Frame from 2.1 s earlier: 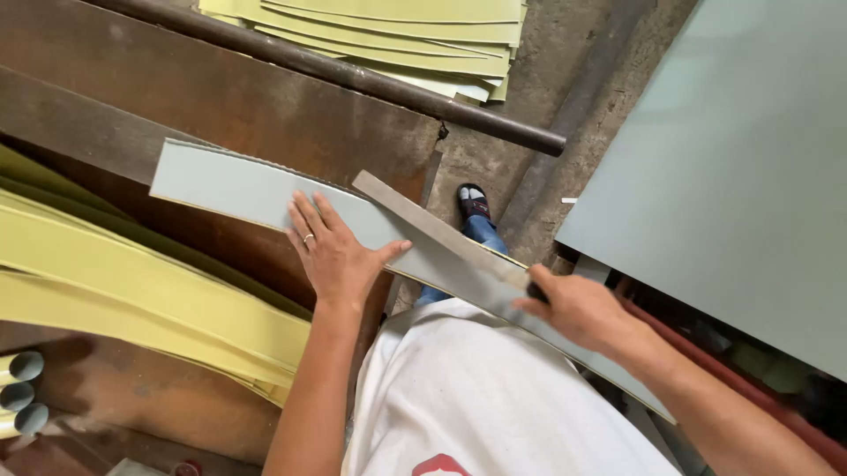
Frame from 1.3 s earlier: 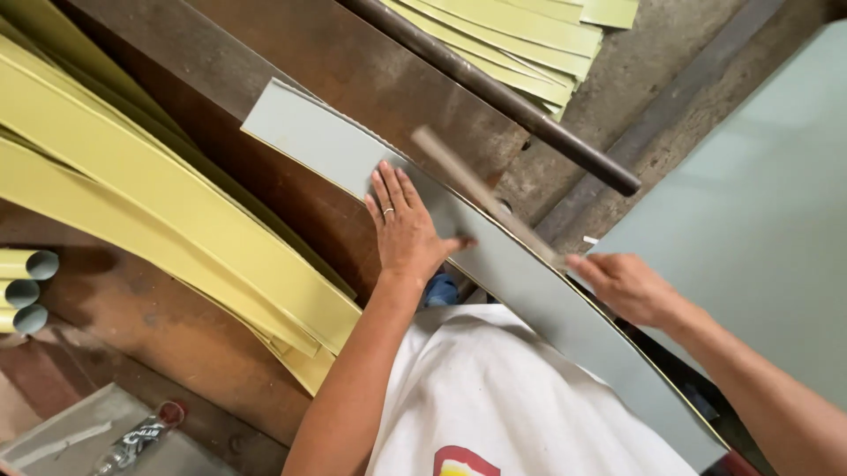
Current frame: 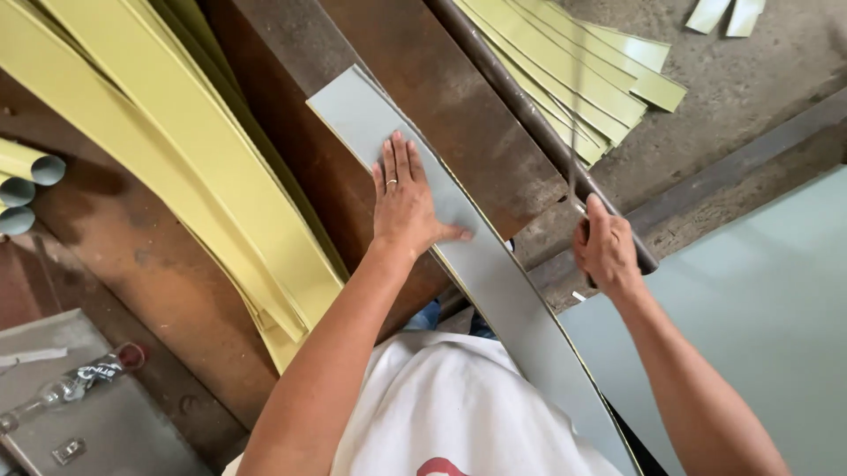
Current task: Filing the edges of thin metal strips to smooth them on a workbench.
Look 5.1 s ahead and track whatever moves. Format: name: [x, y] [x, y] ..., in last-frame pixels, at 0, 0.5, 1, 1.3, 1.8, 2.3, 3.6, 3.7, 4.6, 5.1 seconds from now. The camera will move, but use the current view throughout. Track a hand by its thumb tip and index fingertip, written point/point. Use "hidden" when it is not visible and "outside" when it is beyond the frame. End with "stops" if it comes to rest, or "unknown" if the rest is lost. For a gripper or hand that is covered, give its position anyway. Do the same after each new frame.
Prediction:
flat metal bar tool with black handle: [574, 152] [569, 249] [627, 341] [572, 282] [528, 249] [501, 233] [556, 204] [509, 146] [479, 267] [490, 224]
curved gray and yellow metal strip: [500, 284] [508, 294] [548, 377] [551, 384] [544, 376] [543, 377] [538, 334] [503, 284] [302, 116] [325, 105]
left hand: [469, 241]/[404, 143] [490, 267]/[432, 175] [492, 281]/[438, 187] [496, 284]/[436, 189] [493, 282]/[435, 189] [494, 284]/[442, 190] [512, 357]/[472, 326] [518, 360]/[510, 345] [380, 185]/[379, 205] [383, 174]/[382, 193]
right hand: [597, 200]/[585, 247] [554, 331]/[584, 359] [612, 418]/[635, 449] [594, 351]/[591, 366] [572, 329]/[587, 364] [544, 298]/[564, 324] [547, 298]/[579, 307] [506, 246]/[542, 245] [507, 358]/[538, 369] [520, 330]/[548, 347]

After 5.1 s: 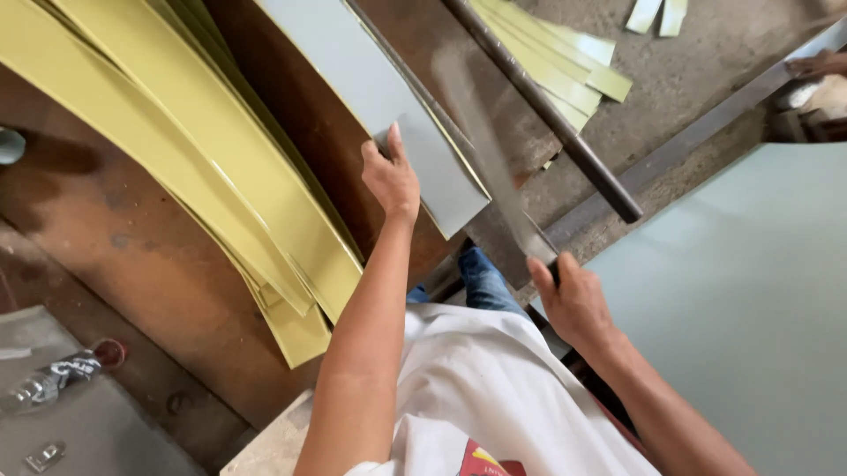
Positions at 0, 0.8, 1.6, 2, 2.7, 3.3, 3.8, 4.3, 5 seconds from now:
flat metal bar tool with black handle: [495, 172] [505, 228] [473, 180] [484, 191] [508, 225] [488, 100] [467, 168] [519, 230] [497, 83]
curved gray and yellow metal strip: [337, 53] [334, 41] [333, 62] [336, 66] [363, 91] [360, 82] [365, 87] [411, 133] [419, 138]
left hand: [392, 125]/[387, 149] [390, 122]/[389, 145] [421, 173]/[412, 195] [420, 172]/[412, 192] [442, 183]/[375, 103] [443, 179]/[375, 96] [443, 180]/[378, 100] [456, 172]/[376, 97] [452, 179]/[377, 95]
right hand: [530, 268]/[555, 283] [540, 300]/[561, 312] [514, 248]/[540, 261] [521, 268]/[550, 282] [542, 306]/[568, 316] [513, 201]/[540, 221] [512, 236]/[541, 246] [560, 305]/[587, 325] [502, 186]/[526, 193]

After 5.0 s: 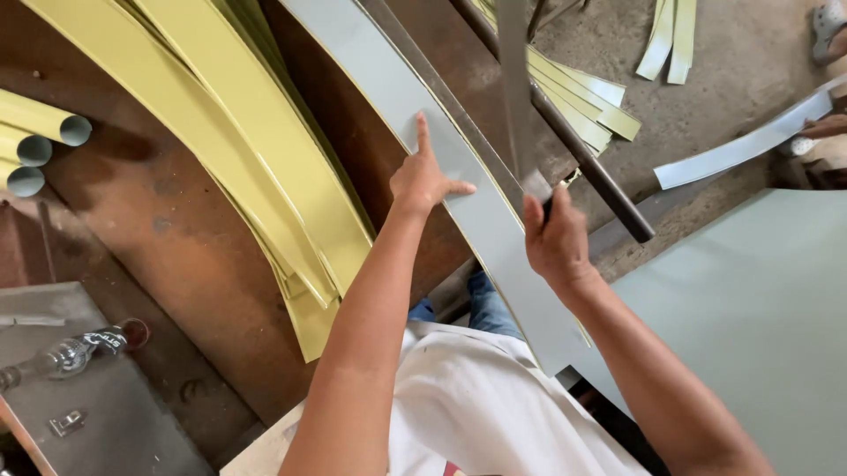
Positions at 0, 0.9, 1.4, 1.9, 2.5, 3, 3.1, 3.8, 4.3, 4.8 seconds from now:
flat metal bar tool with black handle: [519, 112] [504, 196] [505, 107] [482, 161] [491, 117] [471, 181] [464, 142] [431, 100] [419, 10] [385, 50]
curved gray and yellow metal strip: [443, 159] [456, 185] [439, 171] [459, 192] [468, 212] [464, 212] [464, 211] [458, 205] [449, 197] [447, 197]
left hand: [471, 198]/[409, 118] [454, 176]/[386, 104] [419, 144]/[361, 73] [433, 157]/[371, 88] [444, 180]/[385, 111] [406, 133]/[342, 64] [407, 133]/[341, 62] [407, 137]/[343, 64] stops
right hand: [519, 202]/[540, 211] [530, 276]/[553, 286] [514, 186]/[540, 199] [500, 207]/[527, 221] [511, 222]/[539, 234] [505, 252]/[520, 255] [504, 225]/[523, 238] [470, 153]/[496, 171] [428, 93]/[454, 118] [417, 98]/[449, 121]

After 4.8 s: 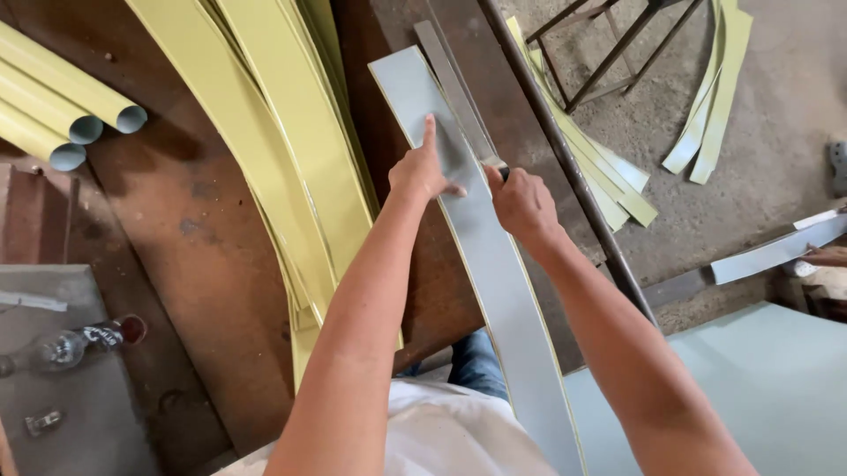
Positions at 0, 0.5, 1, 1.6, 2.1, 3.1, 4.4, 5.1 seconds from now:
flat metal bar tool with black handle: [462, 106] [516, 193] [521, 183] [536, 168] stops
curved gray and yellow metal strip: [492, 264] [497, 266] [498, 295] [546, 293] [635, 192] hidden hidden hidden
curved gray and yellow metal strip: hidden hidden hidden hidden hidden hidden [382, 127] [442, 122]
left hand: [464, 201]/[422, 115] [465, 196]/[428, 109] [458, 188]/[396, 134] [471, 174]/[474, 188] [615, 164]/[607, 164] [423, 236]/[367, 230] [393, 262]/[392, 261] [477, 214]/[454, 226]
right hand: [489, 167]/[511, 192] [529, 267]/[548, 286] [544, 253]/[566, 268] [561, 410]/[597, 348] [671, 299]/[668, 297] [568, 207]/[572, 199] [434, 298]/[431, 289] [543, 236]/[539, 233]

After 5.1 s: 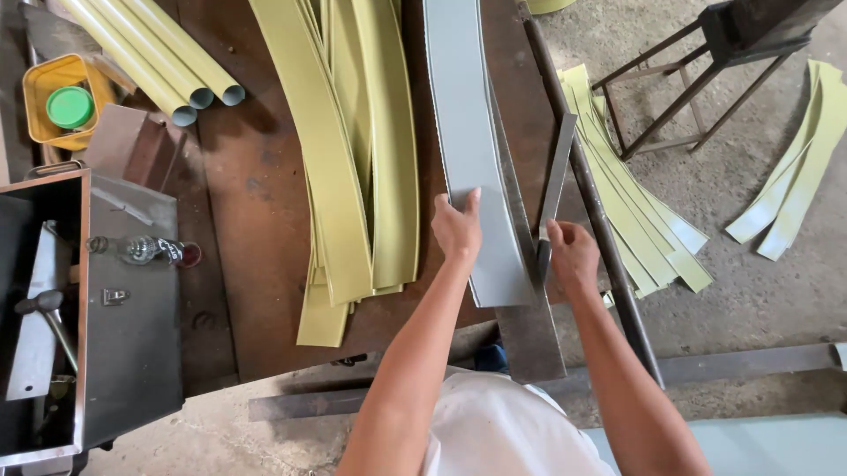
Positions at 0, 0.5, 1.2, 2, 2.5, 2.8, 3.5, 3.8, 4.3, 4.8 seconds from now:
flat metal bar tool with black handle: [553, 192] [562, 190] [577, 277] [606, 364] [599, 325] [613, 330] [692, 352] [706, 337] [561, 316] [576, 322]
curved gray and yellow metal strip: [461, 106] [486, 98] [489, 86] [497, 93] [507, 96] [492, 85] [499, 83] [499, 86] [497, 87] [500, 55]
left hand: [478, 188]/[462, 200] [508, 213]/[448, 204] [529, 216]/[524, 185] [524, 219]/[520, 188] [525, 221]/[523, 190] [526, 222]/[527, 190] [526, 226]/[530, 194] [526, 228]/[523, 195] stops
right hand: [544, 226]/[548, 229] [543, 239]/[553, 241] [589, 337]/[595, 363] [636, 404]/[627, 441] [609, 400]/[605, 431] [624, 413]/[602, 426] [671, 442]/[633, 440] [687, 407]/[643, 420] [592, 377]/[572, 383] [601, 381]/[610, 383]

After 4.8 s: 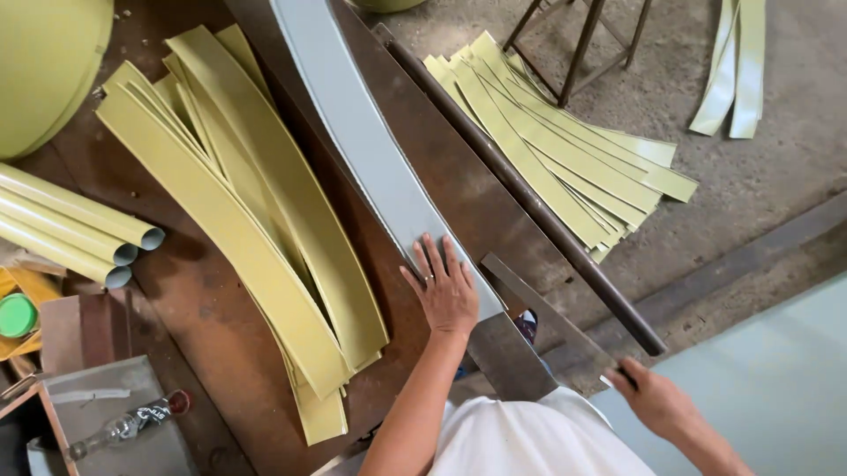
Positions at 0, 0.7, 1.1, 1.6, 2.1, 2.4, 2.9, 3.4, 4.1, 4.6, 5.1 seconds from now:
flat metal bar tool with black handle: [562, 324] [539, 356] [567, 339] [543, 351] [580, 316] [575, 341] [549, 317] [591, 277] [582, 253] [564, 262] [554, 226]
curved gray and yellow metal strip: [355, 126] [374, 159] [378, 163] [385, 161] [380, 166] [381, 167] [361, 158] [362, 162] [369, 164] [370, 169] [371, 171]
left hand: [465, 266]/[445, 238] [464, 265]/[443, 236] [464, 263]/[446, 235] [463, 263]/[444, 233] [459, 265]/[442, 235] [459, 263]/[443, 233] [450, 252]/[433, 223] [450, 256]/[433, 227] [448, 259]/[432, 230] [426, 229]/[412, 204] [426, 225]/[412, 199]
right hand: [609, 375]/[622, 368] [605, 437]/[619, 444] [615, 423]/[633, 443] [599, 437]/[608, 443] [583, 387]/[587, 400] [583, 385]/[586, 400] [593, 367]/[607, 401] [623, 335]/[625, 385] [600, 326]/[593, 370] [600, 325]/[600, 367] [577, 298]/[567, 335]

